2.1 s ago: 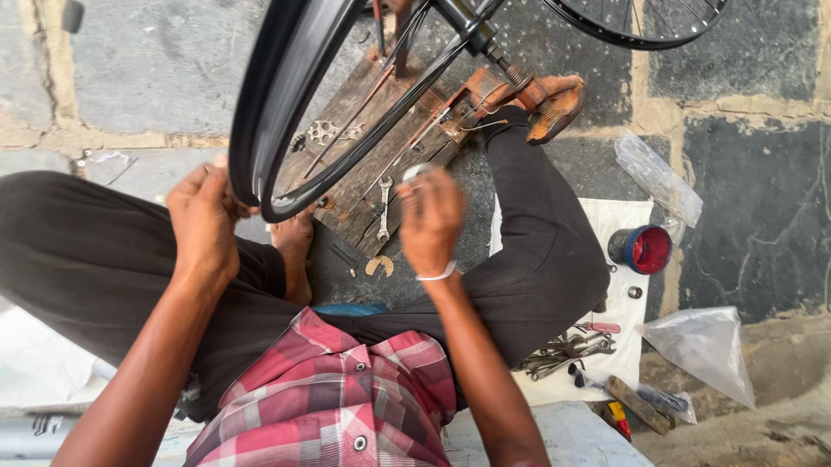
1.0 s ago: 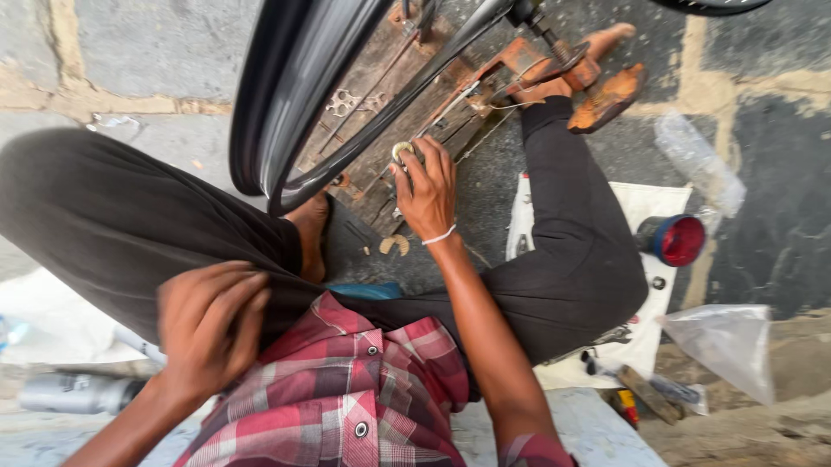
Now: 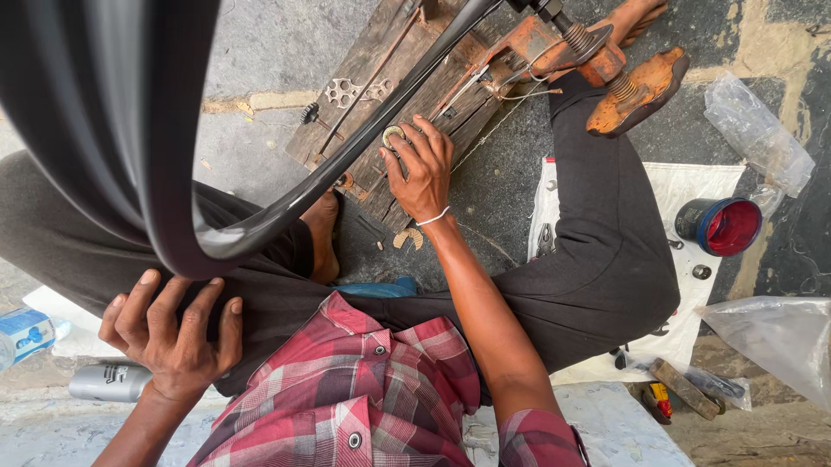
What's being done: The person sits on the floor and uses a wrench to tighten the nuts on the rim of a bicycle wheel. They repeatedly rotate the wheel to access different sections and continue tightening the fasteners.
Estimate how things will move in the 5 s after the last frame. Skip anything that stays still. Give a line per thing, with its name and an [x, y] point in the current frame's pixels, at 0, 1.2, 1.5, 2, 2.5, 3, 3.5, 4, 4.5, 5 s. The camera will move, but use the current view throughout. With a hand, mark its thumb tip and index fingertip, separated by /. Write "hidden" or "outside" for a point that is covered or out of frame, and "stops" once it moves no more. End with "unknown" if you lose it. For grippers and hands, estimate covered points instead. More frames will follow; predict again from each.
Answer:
black spoked bicycle wheel: [227, 123] [227, 123] [227, 123] [293, 106] [300, 106] [309, 130] [284, 110] [285, 104] outside outside
round metal spoke wrench: [393, 136] [394, 135] [393, 133] [397, 127] [395, 128] [399, 132] [395, 133] [393, 129] [312, 181] hidden
left hand: [232, 302]/[217, 288] [230, 301]/[217, 290] [252, 280]/[212, 256] [323, 197]/[291, 158] [326, 187]/[307, 163] [159, 205]/[120, 167] [305, 210]/[277, 180] [310, 203]/[300, 184] [272, 237]/[224, 163] [276, 214]/[177, 13]
right hand: [385, 150]/[392, 137] [386, 147]/[392, 135] [385, 147]/[393, 135] [389, 140]/[395, 127] [388, 141]/[394, 128] [391, 144]/[397, 131] [387, 144]/[393, 131] [387, 143]/[393, 129] [312, 202]/[328, 173] [307, 110]/outside

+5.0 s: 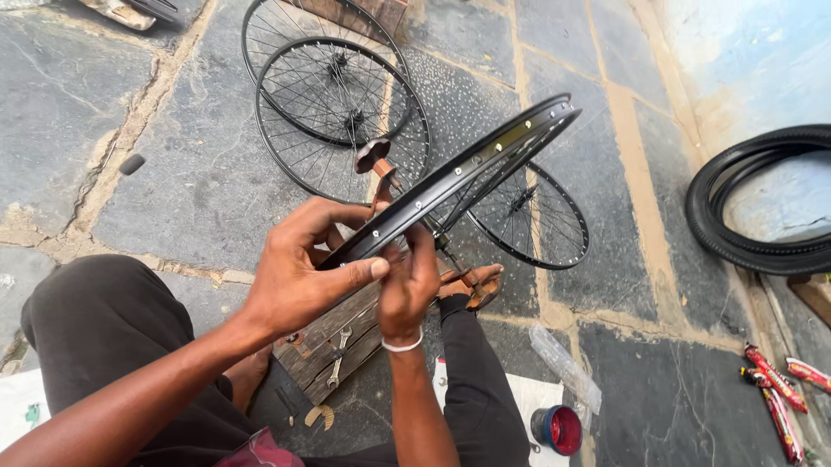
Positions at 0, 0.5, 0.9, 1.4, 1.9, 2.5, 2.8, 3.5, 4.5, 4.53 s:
black spoked bicycle wheel: [454, 182] [451, 179] [456, 179] [460, 166] [463, 159] [404, 208] [404, 208] [404, 208] [420, 213] [421, 213]
round metal spoke wrench: hidden hidden hidden [414, 226] [453, 221] [381, 348] [388, 356] [385, 358] [308, 341] [306, 341]
left hand: [384, 270]/[371, 215] [381, 270]/[364, 217] [385, 271]/[371, 213] [390, 254]/[390, 202] [415, 216]/[403, 174] [340, 237]/[333, 242] [343, 280]/[324, 285] [350, 279]/[321, 288] stops
right hand: [388, 248]/[397, 215] [381, 245]/[382, 216] [369, 236]/[400, 212] [385, 246]/[397, 224] [459, 237]/[462, 231] [383, 351]/[381, 356] [390, 353]/[388, 359] [385, 355]/[384, 360] [288, 327]/[297, 317] [289, 326]/[297, 316]

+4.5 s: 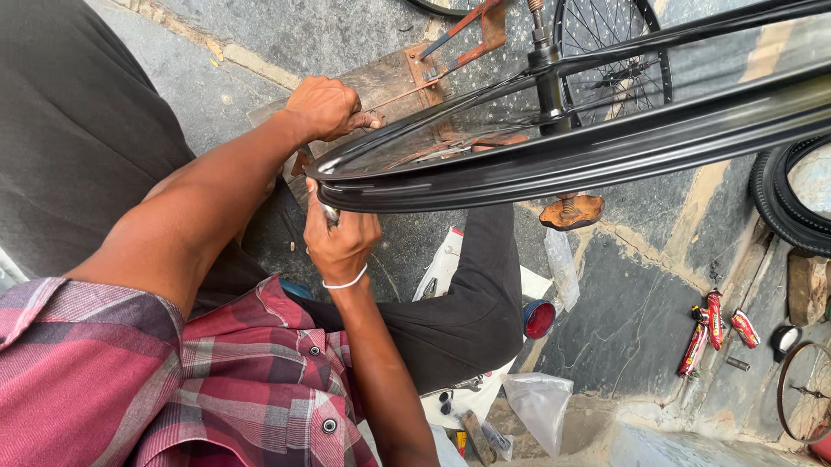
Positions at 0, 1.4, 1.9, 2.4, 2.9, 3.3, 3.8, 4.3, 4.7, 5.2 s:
black spoked bicycle wheel: [558, 114] [452, 138] [406, 117] [412, 115] [405, 114] [387, 107] [390, 105] [569, 98] [560, 78] [523, 89]
round metal spoke wrench: [330, 214] [353, 249] [326, 200] [333, 235] [351, 242] [333, 203] [336, 231] [404, 228] [457, 226] [534, 223]
left hand: [379, 129]/[336, 121] [336, 116]/[325, 113] [337, 115]/[328, 111] [337, 114]/[330, 109] [338, 113]/[331, 108] [337, 111]/[332, 106] [339, 106]/[333, 101] outside [425, 291]/[460, 189] [543, 277]/[563, 206]
right hand: [310, 185]/[325, 178] [339, 207]/[364, 250] [319, 186]/[333, 196] [312, 205]/[342, 238] [328, 207]/[361, 247] [320, 191]/[338, 207] [315, 225]/[334, 236] [382, 238]/[423, 220] [468, 292]/[495, 217] [567, 242]/[577, 212]

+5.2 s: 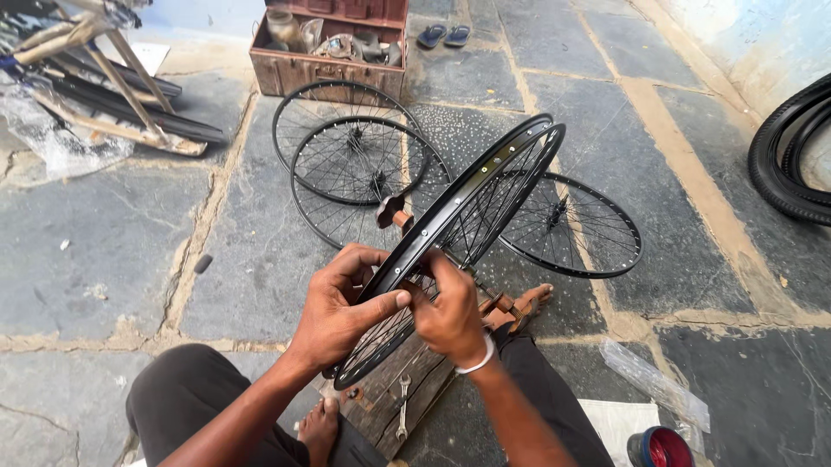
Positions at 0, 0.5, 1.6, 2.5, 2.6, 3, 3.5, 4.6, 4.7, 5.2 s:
black spoked bicycle wheel: [452, 240] [440, 236] [332, 291] [285, 278] [285, 278] [284, 277] [300, 286] [301, 289] [310, 289] [432, 243]
round metal spoke wrench: [407, 284] [431, 251] [395, 344] [392, 336] [392, 335] [391, 336] [391, 342] [392, 340] [393, 344] hidden
left hand: [405, 299]/[395, 266] [434, 270]/[424, 217] [309, 334]/[309, 334] [326, 356]/[328, 354] [328, 357]/[329, 354] [353, 361]/[341, 344] [317, 351]/[303, 339] [352, 362]/[341, 350] [339, 362]/[330, 345] [373, 338]/[350, 286]
right hand: [397, 276]/[405, 264] [430, 259]/[421, 248] [390, 354]/[395, 347] [387, 343]/[391, 338] [387, 344]/[391, 338] [387, 344]/[391, 339] [389, 349]/[393, 342] [387, 348]/[392, 341] [387, 350]/[392, 343] [377, 323]/[383, 291]

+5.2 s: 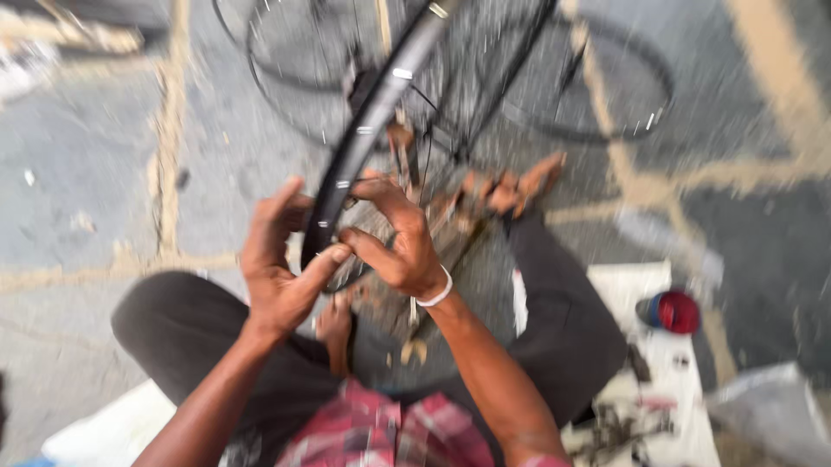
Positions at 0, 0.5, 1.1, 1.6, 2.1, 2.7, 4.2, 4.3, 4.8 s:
black spoked bicycle wheel: [422, 123] [421, 119] [425, 113] [431, 86] [375, 173] [348, 215] [339, 223] stops
round metal spoke wrench: hidden hidden [378, 160] [423, 155] [454, 151] [398, 240] stops
left hand: [342, 247]/[301, 189] [360, 202]/[340, 156] [358, 191]/[341, 160] [361, 166]/[346, 126] unknown
right hand: [342, 229]/[342, 191] [340, 178]/[369, 138] [369, 165]/[360, 144] [352, 178]/[363, 133] [447, 184]/[454, 181] [395, 250]/[398, 240] stops

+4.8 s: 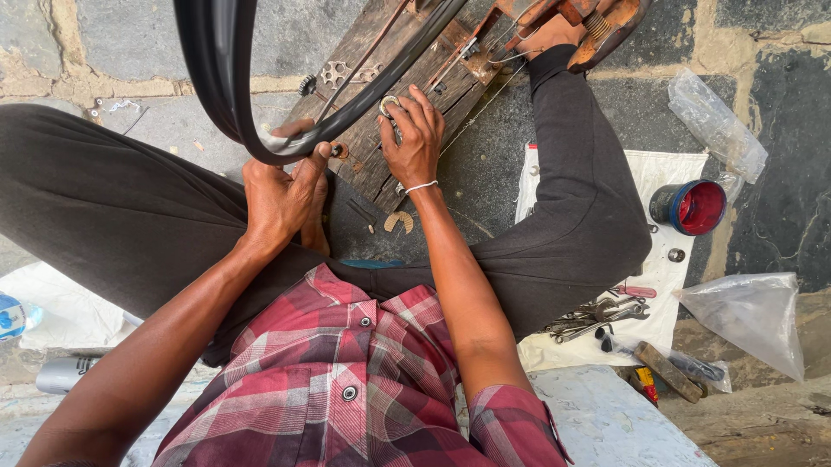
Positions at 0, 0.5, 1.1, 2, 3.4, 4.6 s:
black spoked bicycle wheel: [309, 71] [314, 79] [300, 76] [370, 27] outside outside
round metal spoke wrench: [390, 105] [390, 109] [389, 108] [308, 135] hidden [454, 180]
left hand: [325, 147]/[308, 124] [174, 105]/[140, 91] [295, 150]/[277, 123] [290, 185]/[236, 119] unknown
right hand: [385, 118]/[389, 107] [384, 119]/[388, 108] [384, 119]/[389, 107] [318, 159]/[315, 131] outside [455, 180]/[454, 185]

